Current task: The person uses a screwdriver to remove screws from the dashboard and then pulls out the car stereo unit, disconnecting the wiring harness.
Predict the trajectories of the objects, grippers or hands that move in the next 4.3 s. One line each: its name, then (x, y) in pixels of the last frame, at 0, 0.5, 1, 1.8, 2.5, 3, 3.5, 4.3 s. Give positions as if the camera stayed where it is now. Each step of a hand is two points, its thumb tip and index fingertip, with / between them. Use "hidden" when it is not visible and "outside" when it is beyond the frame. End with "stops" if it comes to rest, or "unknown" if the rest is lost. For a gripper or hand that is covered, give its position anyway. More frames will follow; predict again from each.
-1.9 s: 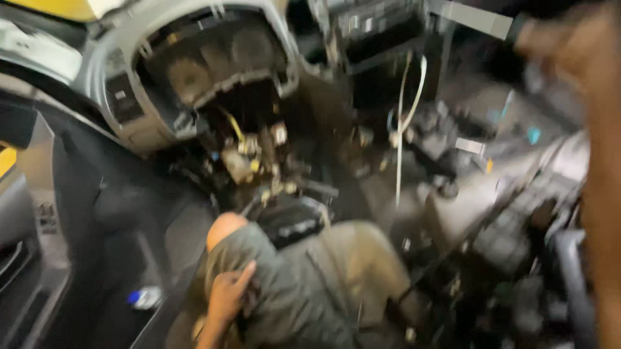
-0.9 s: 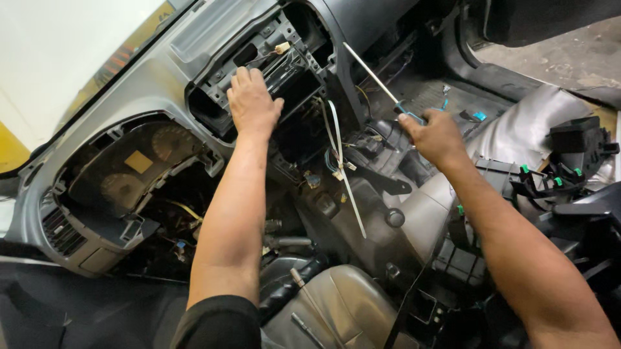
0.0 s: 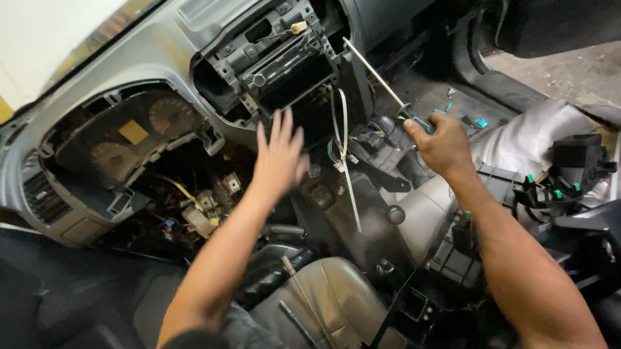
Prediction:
long screwdriver with blue-black handle: (398, 101) (381, 105) (377, 116) (375, 129) (360, 332) outside stops
left hand: (301, 164)/(296, 134) (347, 334)/(320, 275) (325, 182)/(328, 158) (266, 229)/(271, 209) (288, 299)/(287, 256) (285, 299)/(287, 272) (284, 298)/(283, 274) (282, 296)/(283, 270)
right hand: (407, 122)/(419, 128) (395, 128)/(413, 126) (393, 138)/(409, 132) (397, 149)/(412, 136) outside/(356, 328) (373, 334)/(404, 318) (552, 298)/(616, 282) (558, 300)/(620, 285)

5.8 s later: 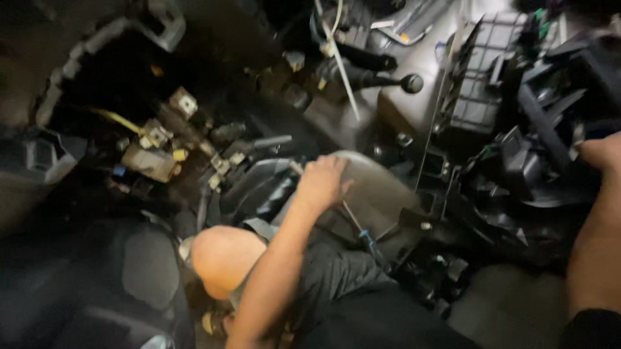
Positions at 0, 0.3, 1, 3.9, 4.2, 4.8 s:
climate control unit with three knobs: (432, 276) (432, 276) (431, 270) (296, 251) (298, 255) (261, 208)
left hand: (349, 189)/(342, 164) (336, 182)/(340, 162) (450, 291)/(456, 247) (274, 279)/(276, 258) (304, 297)/(274, 275) (284, 249)/(247, 214)

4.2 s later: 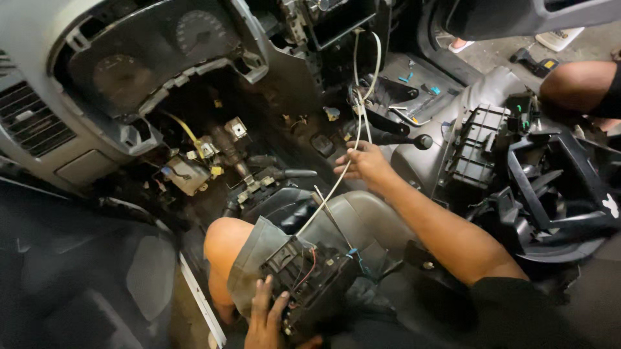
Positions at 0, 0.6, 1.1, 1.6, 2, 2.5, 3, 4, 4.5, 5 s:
climate control unit with three knobs: (309, 276) (299, 214) (293, 179) (291, 178) (293, 172) (306, 159) (256, 196) (263, 175) (228, 188) (231, 183)
white control cable: (378, 58) (378, 58) (388, 53) (420, 22) (413, 43) (411, 53) (408, 55) stops
left hand: (305, 325)/(282, 293) (303, 259)/(280, 218) (296, 213)/(268, 177) (294, 215)/(261, 181) (296, 205)/(264, 173) (304, 190)/(277, 153) (249, 222)/(223, 185) (243, 205)/(226, 176) (186, 202)/(201, 188) (195, 198)/(204, 187)
right hand: (351, 150)/(348, 145) (368, 82)/(364, 88) (382, 82)/(403, 77) (439, 29)/(438, 53) (396, 82)/(401, 86) (401, 93)/(406, 92) (404, 96)/(408, 96) (405, 98)/(411, 98) (404, 99)/(409, 96) (410, 94)/(408, 99)

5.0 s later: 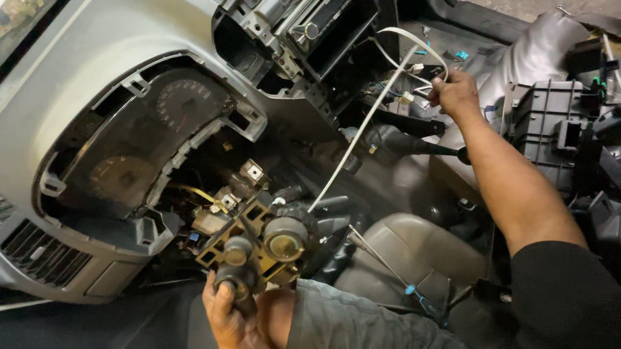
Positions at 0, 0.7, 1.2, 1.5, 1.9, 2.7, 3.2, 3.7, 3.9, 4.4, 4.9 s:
climate control unit with three knobs: (257, 247) (282, 213) (359, 120) (365, 113) (392, 136) (392, 135) (390, 139) (385, 126) stops
white control cable: (422, 44) (395, 54) (398, 49) (404, 49) (387, 36) (382, 45) stops
wiring harness with cream connector: (406, 99) (406, 99) hidden hidden hidden (340, 95) (351, 108) (354, 105) (346, 106) (342, 109) (338, 112)
left hand: (224, 284)/(231, 259) (272, 250)/(252, 229) (356, 156)/(320, 130) (375, 150)/(339, 134) (413, 171)/(388, 141) (397, 170)/(384, 144) (380, 170)/(381, 144) (379, 157)/(376, 123) (375, 152)/(373, 118) (373, 151)/(373, 115) (376, 150)/(371, 113)
right hand: (435, 79)/(433, 84) (392, 95)/(395, 95) (404, 101)/(401, 92) (425, 100)/(439, 89) (396, 64)/(397, 56) (379, 71)/(385, 81) (403, 103)/(396, 96) (398, 109)/(393, 99) (396, 108)/(391, 97) (401, 110)/(394, 93) (402, 112)/(398, 98)

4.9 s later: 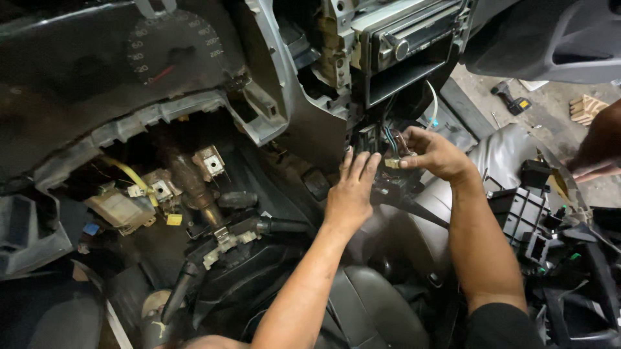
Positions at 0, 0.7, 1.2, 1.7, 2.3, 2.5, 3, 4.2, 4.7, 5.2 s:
climate control unit with three knobs: (383, 170) (385, 168) (374, 176) (372, 183) (373, 184) (372, 184) (372, 184) (371, 169) (377, 172) (396, 139)
white control cable: (435, 99) (435, 99) (435, 99) (435, 99) (435, 99) (435, 99) (435, 99) (422, 105) (417, 102) (422, 100)
wiring harness with cream connector: (392, 162) (391, 153) (375, 169) (372, 175) (370, 175) (370, 176) (371, 175) (363, 167) (362, 162) (371, 119)
left hand: (363, 192)/(378, 155) (370, 190)/(370, 146) (347, 190)/(357, 159) (342, 199)/(353, 164) (341, 195)/(353, 163) (344, 198)/(353, 163) (344, 195)/(355, 164) (354, 203)/(345, 157) (364, 203)/(343, 153) (390, 171)/(360, 138)
right hand: (401, 165)/(402, 149) (394, 195)/(392, 145) (399, 175)/(386, 165) (392, 168)/(387, 157) (381, 166)/(382, 158) (379, 169)/(379, 161) (381, 171)/(377, 160) (394, 149)/(392, 136) (403, 134)/(400, 125) (410, 128)/(407, 120)

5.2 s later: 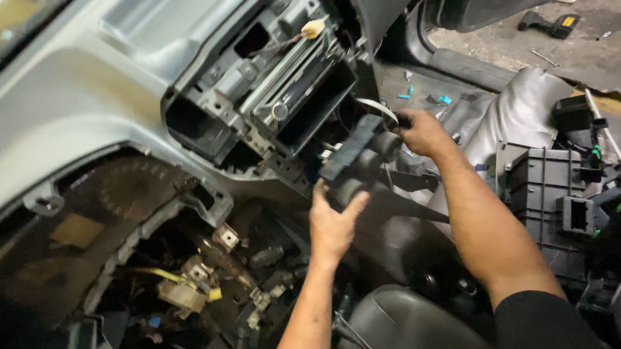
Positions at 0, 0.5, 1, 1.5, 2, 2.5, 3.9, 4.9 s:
climate control unit with three knobs: (359, 160) (340, 146) (353, 160) (373, 151) (394, 128) (424, 120) (433, 120) (444, 99)
white control cable: (380, 108) (394, 110) (380, 121) (380, 106) (398, 97) (394, 81) (402, 74) hidden
wiring harness with cream connector: (327, 153) (326, 154) (324, 156) (342, 159) (370, 136) (413, 121) (419, 114) (439, 84)
left hand: (364, 193)/(327, 173) (330, 174)/(320, 168) (364, 190)/(327, 172) (389, 194)/(342, 172) (419, 200)/(358, 155) (447, 207)/(397, 153) (402, 221)/(392, 199) (411, 240)/(416, 241)
right hand: (392, 132)/(388, 126) (394, 145)/(389, 135) (392, 155)/(386, 150) (404, 129)/(405, 122) (431, 115)/(427, 104) (438, 116)/(437, 104) (440, 86)/(434, 66) (444, 76)/(438, 62)

